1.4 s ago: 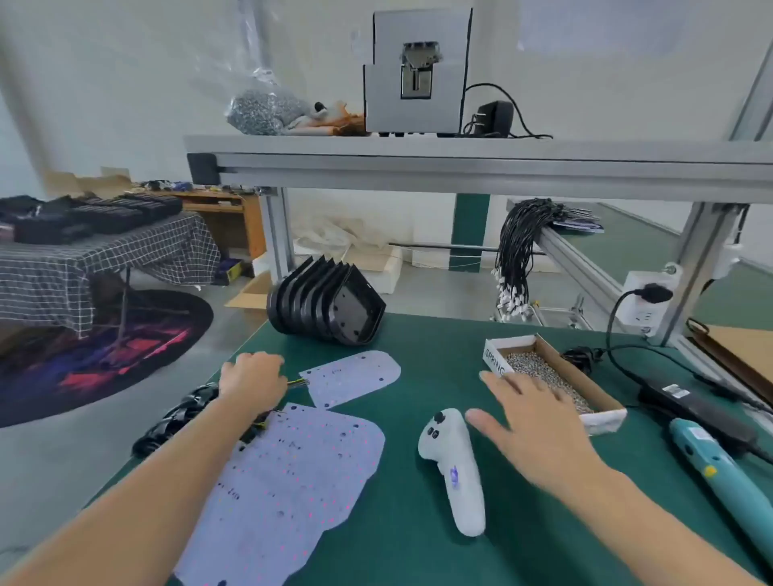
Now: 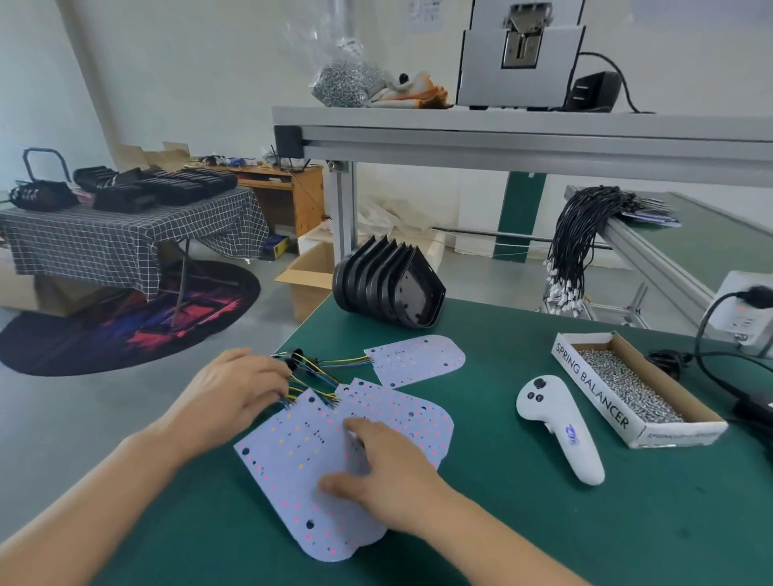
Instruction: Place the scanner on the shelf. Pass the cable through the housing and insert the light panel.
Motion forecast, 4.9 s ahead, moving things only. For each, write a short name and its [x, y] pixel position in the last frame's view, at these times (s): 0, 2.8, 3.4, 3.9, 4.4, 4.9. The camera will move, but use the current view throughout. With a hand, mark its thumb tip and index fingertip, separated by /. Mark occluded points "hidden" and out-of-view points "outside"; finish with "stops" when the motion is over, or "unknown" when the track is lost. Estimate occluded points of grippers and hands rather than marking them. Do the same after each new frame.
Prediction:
white handheld scanner: [563, 425] hidden [735, 94] stops
white LED light panel: [308, 477] hidden [713, 465] outside stops
black cable with white connector: hidden hidden [525, 367] [546, 329] [604, 369] [577, 385]

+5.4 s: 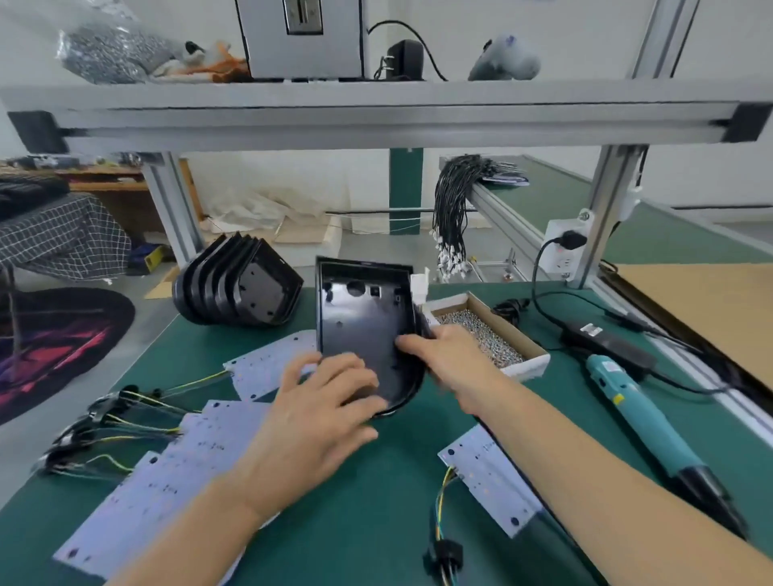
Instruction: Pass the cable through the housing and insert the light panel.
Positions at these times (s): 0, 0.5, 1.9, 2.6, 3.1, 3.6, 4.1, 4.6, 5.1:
white LED light panel: [495, 477] [495, 477] [495, 477] [495, 477] [495, 477] [495, 477] [495, 477] [495, 477] [511, 452]
black cable with white connector: [428, 329] [468, 538] [503, 413] [400, 349] [311, 427] [291, 302] [370, 323] [242, 353] [271, 371]
black plastic housing: [367, 332] [241, 324] [361, 386] [333, 350] [315, 341] [381, 364] [356, 354] [379, 380] [432, 388]
left hand: [377, 424]/[379, 405] [216, 324]/[217, 310] [352, 372]/[348, 337] [307, 356]/[292, 309] [282, 343]/[271, 320] [343, 363]/[340, 322] [327, 360]/[297, 303] [365, 384]/[340, 337] [398, 418]/[408, 348]
right hand: [393, 339]/[402, 353] outside/[482, 561] [374, 328]/[375, 333] [387, 380]/[385, 403] [304, 516]/[312, 479] [358, 298]/[366, 318] [395, 362]/[393, 373] [410, 469]/[404, 434] [450, 365]/[435, 365]

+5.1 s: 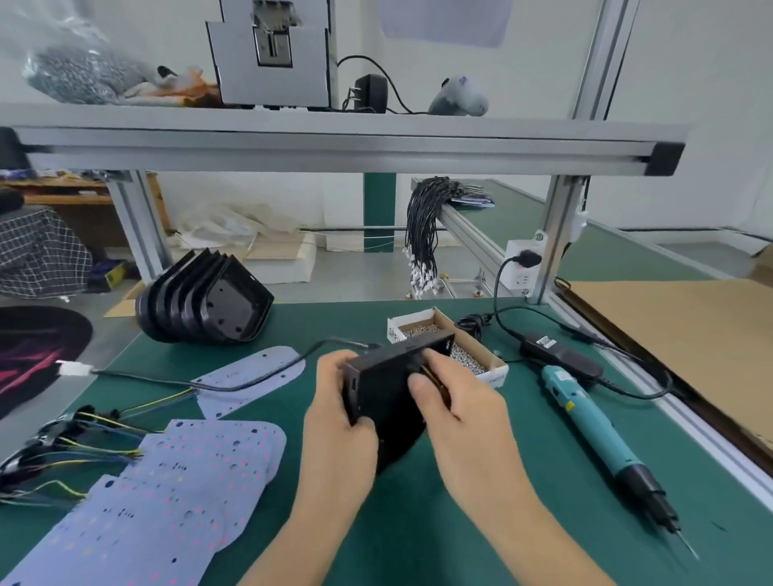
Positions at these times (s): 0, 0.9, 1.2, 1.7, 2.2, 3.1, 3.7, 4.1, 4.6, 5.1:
white LED light panel: [452, 435] [478, 415] [487, 433] [497, 422] [456, 512] [429, 459] [417, 411] [419, 431] [424, 423] [431, 491]
black cable with white connector: [236, 385] [221, 399] [204, 391] [198, 388] [205, 394] [223, 367] [236, 362] [232, 362] [232, 363] [240, 367]
black plastic housing: [393, 399] [383, 401] [366, 414] [373, 425] [388, 419] [360, 449] [381, 458] [401, 433] [405, 421] [430, 479]
left hand: [361, 429]/[369, 360] [378, 447]/[397, 359] [368, 444]/[360, 358] [372, 449]/[372, 354] [367, 406]/[375, 364] [327, 394]/[334, 384] [332, 388]/[349, 402] [351, 389]/[372, 395] [381, 410]/[371, 379] [411, 423]/[402, 399]
right hand: [409, 375]/[395, 376] [391, 368]/[389, 381] [374, 410]/[349, 372] [389, 396]/[360, 362] [412, 345]/[405, 365] [460, 450]/[455, 438] [460, 438]/[425, 420] [422, 467]/[394, 452] [402, 496]/[385, 441] [445, 429]/[447, 429]

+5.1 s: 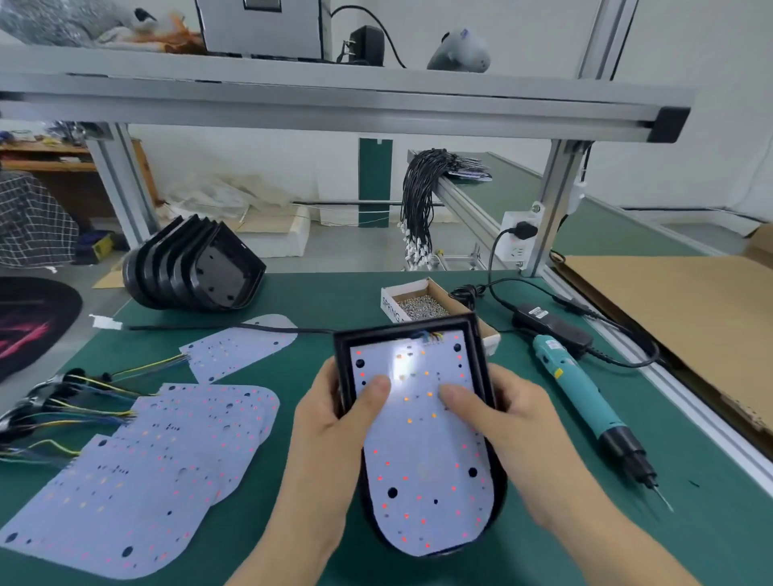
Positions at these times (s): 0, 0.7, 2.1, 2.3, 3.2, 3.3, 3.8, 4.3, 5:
white LED light panel: [420, 437] [428, 422] [384, 468] [381, 471] [394, 494] [399, 495] [397, 505] [385, 492] [371, 499]
black cable with white connector: [230, 325] [243, 332] [247, 331] [248, 331] [275, 330] [289, 336] [338, 331] [341, 336] [347, 349]
black plastic housing: [420, 435] [429, 420] [385, 473] [383, 478] [397, 499] [402, 500] [394, 499] [374, 490] [375, 489]
left hand: [402, 382]/[394, 358] [414, 500]/[403, 396] [359, 395]/[368, 391] [362, 399]/[360, 409] [400, 434]/[405, 391] [406, 443]/[408, 395] [395, 481]/[404, 416] [376, 465]/[375, 404] [366, 480]/[370, 418]
right hand: [435, 389]/[437, 389] [440, 365]/[430, 373] [411, 403]/[398, 410] [407, 411]/[388, 411] [389, 337]/[388, 359] [390, 335]/[401, 363] [394, 355]/[401, 376] [384, 350]/[403, 388] [373, 365]/[337, 411]

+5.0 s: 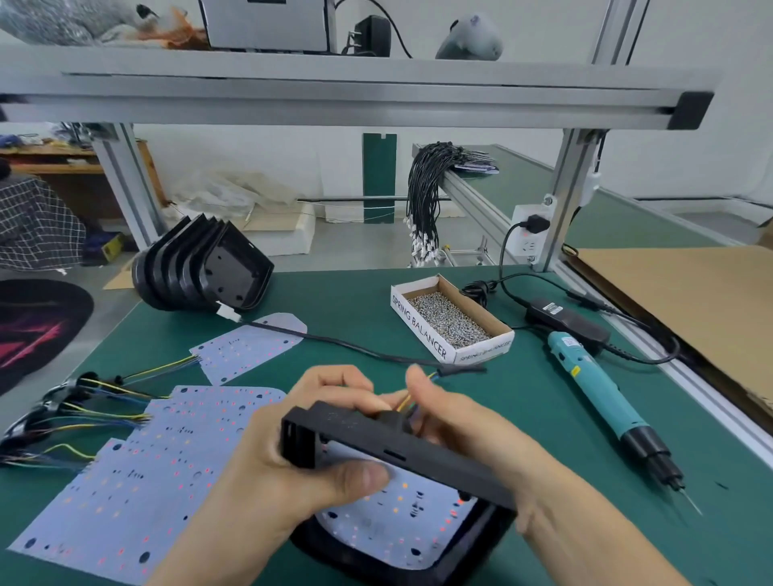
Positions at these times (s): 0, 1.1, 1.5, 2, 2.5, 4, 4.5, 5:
white LED light panel: [393, 507] [399, 515] [392, 509] [399, 518] [394, 529] [354, 536] [362, 501] [368, 473]
black cable with white connector: [362, 352] [361, 357] [360, 355] [355, 361] [359, 360] [355, 345] [314, 335] [335, 339]
black plastic housing: [396, 498] [407, 505] [404, 498] [399, 502] [391, 511] [338, 498] [334, 474] [331, 452]
left hand: [388, 490]/[390, 424] [411, 495]/[378, 447] [407, 491]/[372, 424] [397, 495]/[368, 440] [399, 493]/[367, 442] [344, 465]/[334, 413] unknown
right hand: [390, 369]/[352, 414] [409, 410]/[373, 411] [394, 399]/[361, 407] [394, 436]/[369, 420] [391, 428]/[404, 450] [342, 408]/[333, 394] [313, 340]/[325, 371] [336, 373]/[328, 391]

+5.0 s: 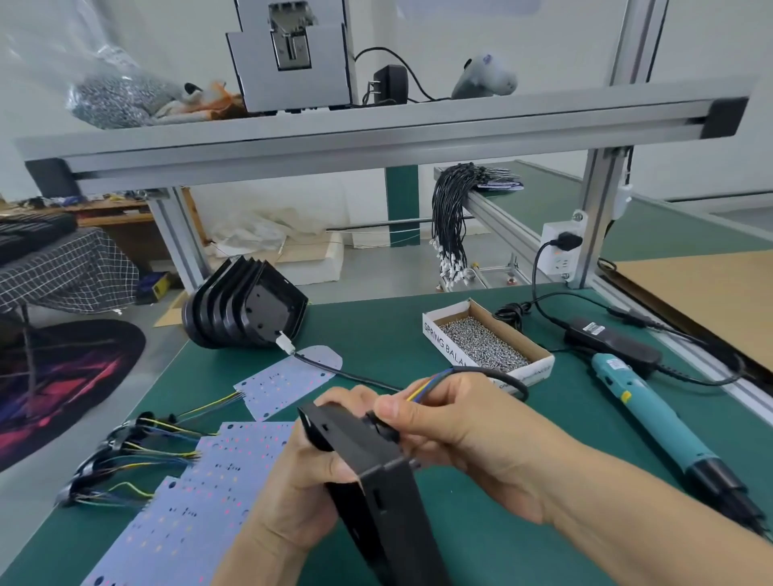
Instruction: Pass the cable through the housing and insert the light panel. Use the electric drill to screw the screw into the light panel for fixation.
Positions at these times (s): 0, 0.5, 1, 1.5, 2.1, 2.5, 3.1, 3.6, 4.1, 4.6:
white LED light panel: [415, 525] [418, 499] [428, 504] [418, 495] [421, 499] [426, 484] [454, 498] stops
black cable with white connector: [374, 384] [379, 384] [382, 382] [385, 382] [401, 384] [402, 384] [391, 379] stops
black plastic housing: [377, 501] [412, 496] [424, 507] [418, 496] [421, 497] [426, 483] [437, 493] stops
teal electric screwdriver: [667, 433] [667, 433] [667, 433] [667, 433] [667, 433] [662, 429] [733, 368] [679, 355] [690, 338] [704, 303]
white cardboard box of screws: [486, 344] [486, 344] [486, 344] [486, 344] [486, 344] [486, 344] [486, 344] [486, 344] [517, 351] [512, 352]
left hand: [367, 422]/[376, 410] [415, 477]/[405, 410] [419, 469]/[421, 409] [412, 439]/[403, 426] [398, 432]/[373, 420] [395, 418]/[362, 399] [385, 370]/[365, 344] [500, 387]/[513, 382] [511, 389]/[530, 381] [478, 346]/[485, 356]
right hand: [377, 417]/[370, 434] [434, 387]/[406, 428] [428, 378]/[423, 411] [425, 409]/[412, 421] [535, 400]/[544, 392] [662, 475]/[708, 471] [691, 419]/[667, 377] [656, 374]/[615, 331] [635, 333]/[631, 325] [614, 313]/[648, 315]

